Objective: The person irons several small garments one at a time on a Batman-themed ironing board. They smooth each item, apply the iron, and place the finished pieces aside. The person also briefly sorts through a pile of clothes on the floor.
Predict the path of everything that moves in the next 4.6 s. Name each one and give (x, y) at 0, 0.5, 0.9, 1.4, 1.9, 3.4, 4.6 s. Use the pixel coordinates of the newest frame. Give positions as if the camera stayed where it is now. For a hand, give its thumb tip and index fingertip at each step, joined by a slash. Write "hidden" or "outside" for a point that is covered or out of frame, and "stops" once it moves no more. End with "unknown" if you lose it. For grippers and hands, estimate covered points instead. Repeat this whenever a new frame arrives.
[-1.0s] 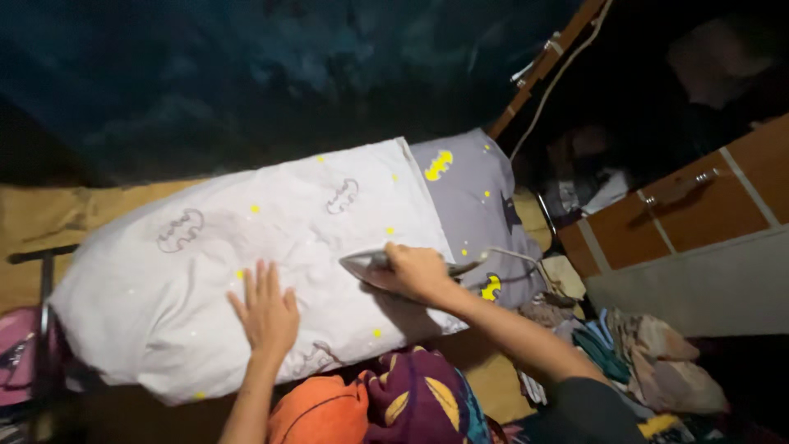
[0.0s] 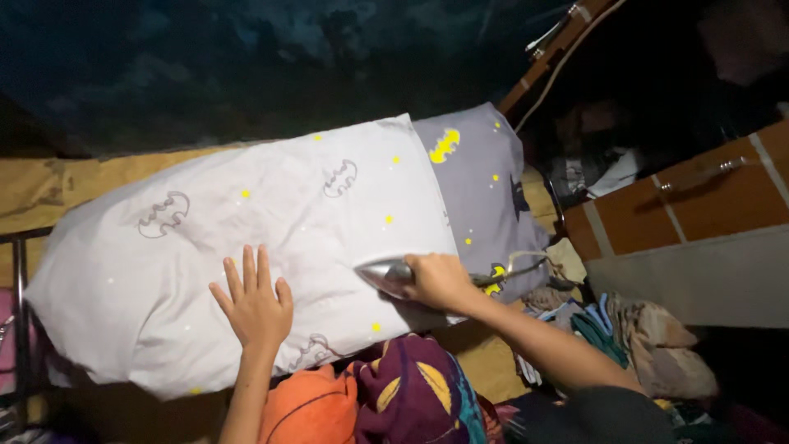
gray corded clothes iron: (401, 279) (388, 165) (346, 285) (304, 178) (339, 306) (343, 173) (489, 224)
white Batman-print pillowcase: (253, 250) (253, 250) (253, 250) (253, 250) (253, 250) (253, 250) (251, 288)
left hand: (280, 281)/(261, 247) (277, 283)/(256, 249) (261, 283)/(235, 253) (250, 286)/(228, 260) (250, 287)/(233, 258) (253, 286)/(240, 260) (202, 391)/(198, 384)
right hand: (385, 278)/(411, 266) (372, 154)/(391, 146) (318, 297)/(347, 276) (270, 167)/(293, 159) (314, 322)/(342, 303) (322, 164)/(342, 152) (437, 277)/(457, 252)

